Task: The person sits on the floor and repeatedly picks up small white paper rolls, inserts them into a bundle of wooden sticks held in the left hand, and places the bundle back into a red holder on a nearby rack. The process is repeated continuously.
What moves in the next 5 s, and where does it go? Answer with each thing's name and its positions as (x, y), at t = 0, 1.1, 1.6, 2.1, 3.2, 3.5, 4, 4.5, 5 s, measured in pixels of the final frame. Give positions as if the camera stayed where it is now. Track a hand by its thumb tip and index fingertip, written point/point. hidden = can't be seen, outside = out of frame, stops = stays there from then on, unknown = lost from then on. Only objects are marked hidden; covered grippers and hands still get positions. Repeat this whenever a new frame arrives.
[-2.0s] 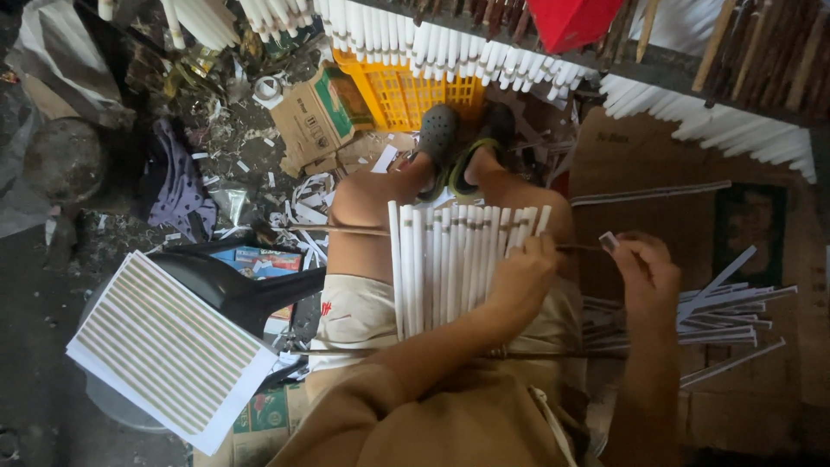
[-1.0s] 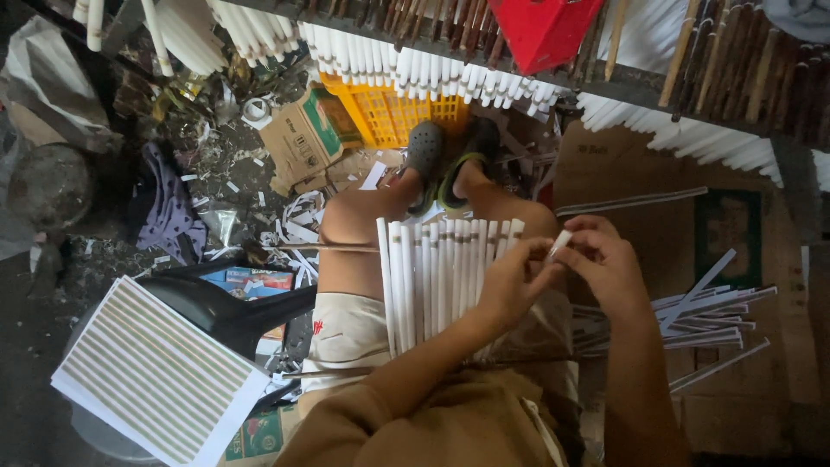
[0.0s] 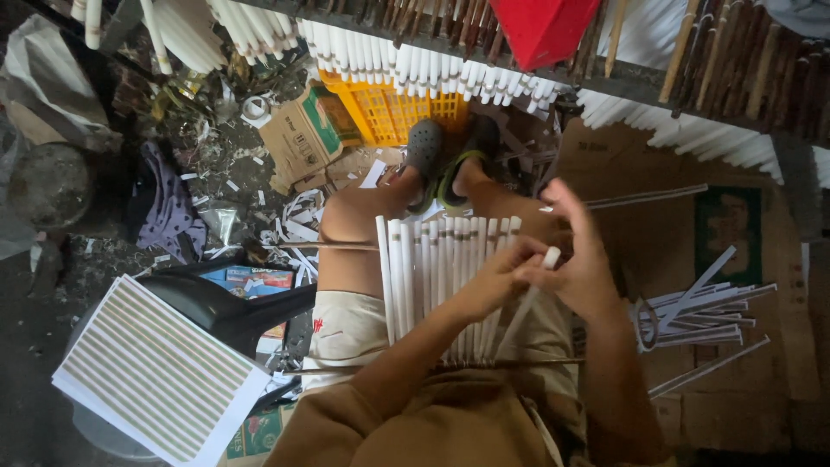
small gold-striped paper label: hidden hidden (502, 244) (501, 244) (507, 240) (561, 224) (570, 245) (556, 242) (543, 254)
left hand: (539, 260)/(551, 255) (493, 232)/(508, 200) (511, 241)/(510, 245) (500, 239)/(498, 255) (506, 234)/(509, 257) (521, 266)/(519, 265) (509, 267)/(504, 243) (537, 267)/(543, 238) (559, 268)/(546, 241)
right hand: (514, 277)/(563, 182) (489, 270)/(519, 205) (512, 259)/(529, 211) (506, 261)/(511, 255) (512, 249)/(515, 216) (574, 230)/(568, 226) (583, 248)/(581, 245) (571, 244)/(576, 241) (551, 251)/(549, 246)

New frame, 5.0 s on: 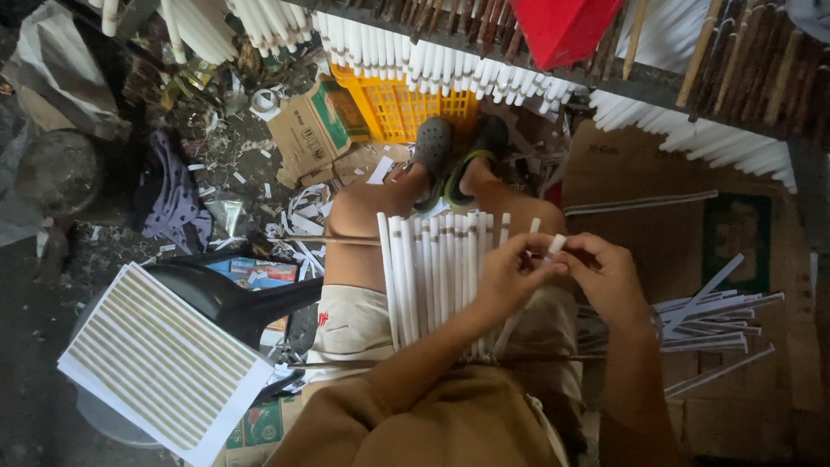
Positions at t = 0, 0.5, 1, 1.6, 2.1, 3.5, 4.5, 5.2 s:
small gold-striped paper label: hidden hidden hidden hidden hidden (482, 243) (558, 246) (535, 245)
left hand: (567, 268)/(555, 242) (549, 275)/(556, 259) (493, 289)/(483, 296) (476, 260)/(474, 259) (471, 262)/(469, 245) (460, 221)/(492, 213) (479, 259)/(485, 255) (529, 267)/(528, 242)
right hand: (559, 252)/(557, 247) (544, 268)/(551, 246) (568, 236)/(587, 206) outside (594, 15)/(600, 42) (486, 247)/(504, 265) (571, 250)/(573, 245) (534, 241)/(535, 237)

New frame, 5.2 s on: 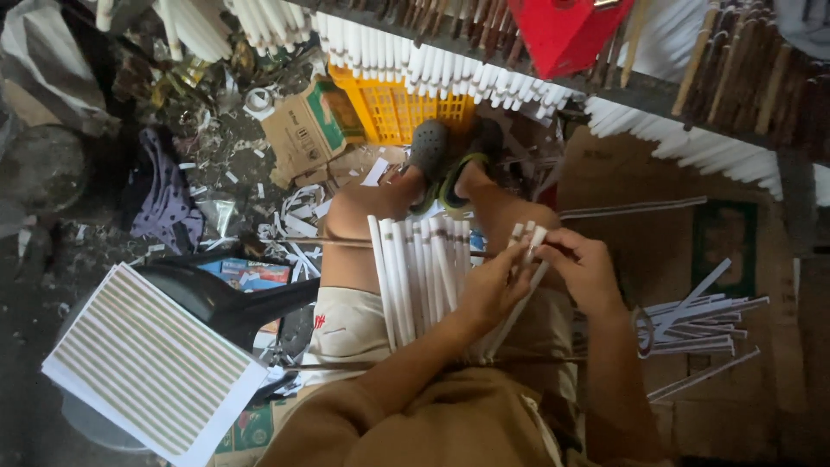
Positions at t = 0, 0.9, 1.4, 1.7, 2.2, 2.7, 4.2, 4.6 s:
small gold-striped paper label: (534, 246) (539, 278) hidden hidden hidden hidden hidden hidden
left hand: (528, 269)/(528, 244) (528, 283)/(541, 274) (432, 218)/(442, 218) (412, 215)/(427, 221) (401, 222)/(419, 228) (400, 227)/(420, 235) (411, 250)/(384, 223) (427, 255)/(408, 230)
right hand: (533, 243)/(534, 238) (504, 300)/(518, 225) (558, 360)/(589, 364) (522, 377)/(536, 378) (518, 371)/(539, 371) (518, 369)/(533, 368) outside outside/(627, 13)

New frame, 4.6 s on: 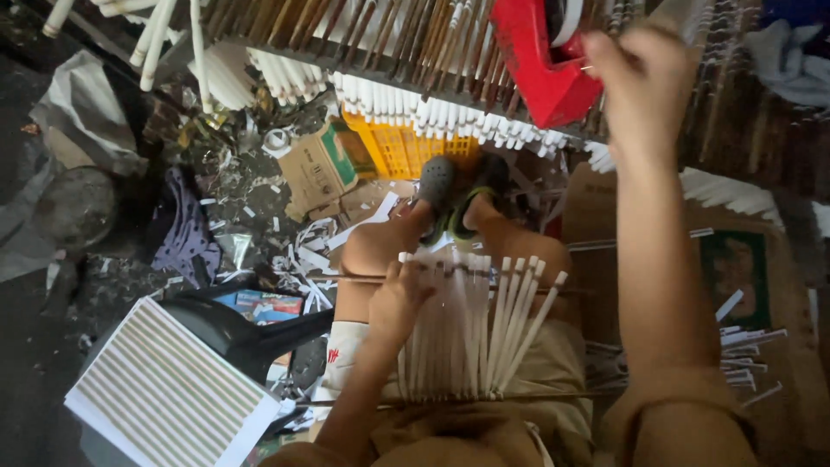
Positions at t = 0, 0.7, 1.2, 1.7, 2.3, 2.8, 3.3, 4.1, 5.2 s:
small gold-striped paper label: hidden hidden hidden hidden (451, 292) (504, 274) (497, 266) (458, 284) (439, 296)
left hand: (435, 293)/(417, 268) (448, 300)/(432, 286) (424, 280)/(433, 267) (436, 259)/(453, 229) (420, 278)/(448, 265) (421, 311)/(420, 307) (447, 313)/(445, 306) (457, 306)/(448, 281) (451, 313)/(438, 294)
right hand: (592, 37)/(611, 79) (625, 58)/(634, 34) (595, 98)/(659, 42) (454, 299)/(455, 320) (463, 295)/(468, 286) (510, 284)/(506, 287) (501, 273)/(497, 274) (460, 285)/(471, 281) (434, 298)/(452, 294)

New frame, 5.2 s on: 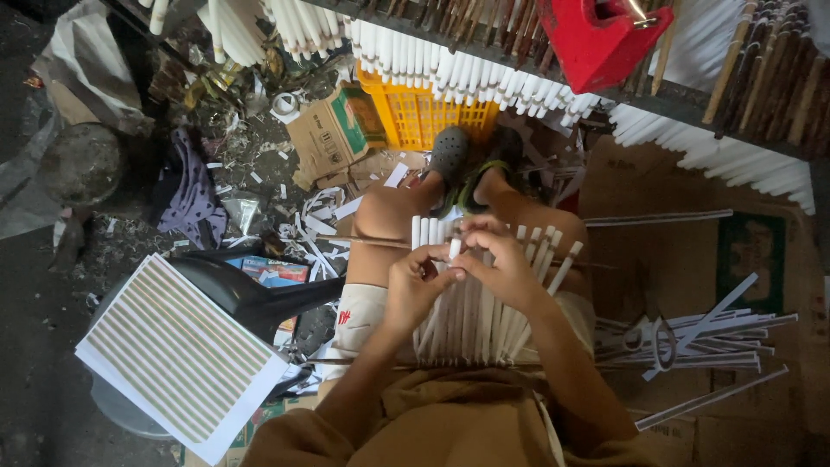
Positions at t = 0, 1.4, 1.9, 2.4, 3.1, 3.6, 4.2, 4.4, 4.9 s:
small gold-striped paper label: hidden (458, 253) (470, 252) (468, 239) (448, 247) (437, 259) hidden hidden hidden
left hand: (466, 274)/(453, 255) (436, 240)/(453, 222) (436, 249)/(454, 240) (418, 273)/(423, 248) (451, 263)/(439, 242) (448, 272)/(450, 256) (407, 250)/(399, 274) (411, 254)/(405, 280) (414, 256)/(406, 280)
right hand: (450, 258)/(467, 255) (454, 278)/(461, 219) (483, 247)/(481, 244) (478, 241)/(481, 233) (448, 247)/(453, 236) (442, 263)/(445, 250) (682, 51)/(705, 17) (634, 4)/(623, 20) (656, 50)/(652, 67)

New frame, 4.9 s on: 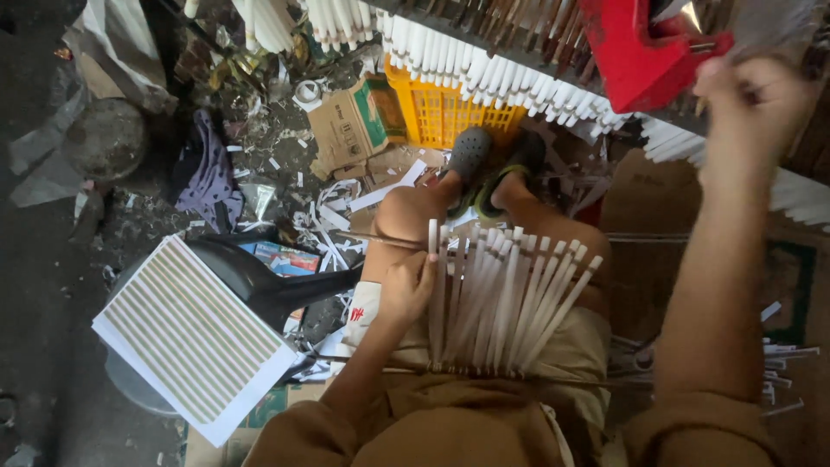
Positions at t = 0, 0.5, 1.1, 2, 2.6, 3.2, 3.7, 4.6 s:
small gold-striped paper label: hidden hidden hidden (485, 241) (471, 250) (467, 253) (463, 259) hidden
left hand: (433, 256)/(423, 280) (433, 254)/(424, 275) (444, 239)/(466, 209) (455, 275)/(444, 228) (469, 272)/(470, 255) (465, 269)/(451, 250) (469, 272)/(462, 246) (462, 260)/(454, 255)
right hand: (709, 64)/(703, 82) (709, 41)/outside (468, 276)/(471, 287) (494, 244)/(498, 246) (469, 245)/(478, 232) (474, 252)/(484, 258) (476, 259)/(482, 268) (467, 263)/(466, 262)

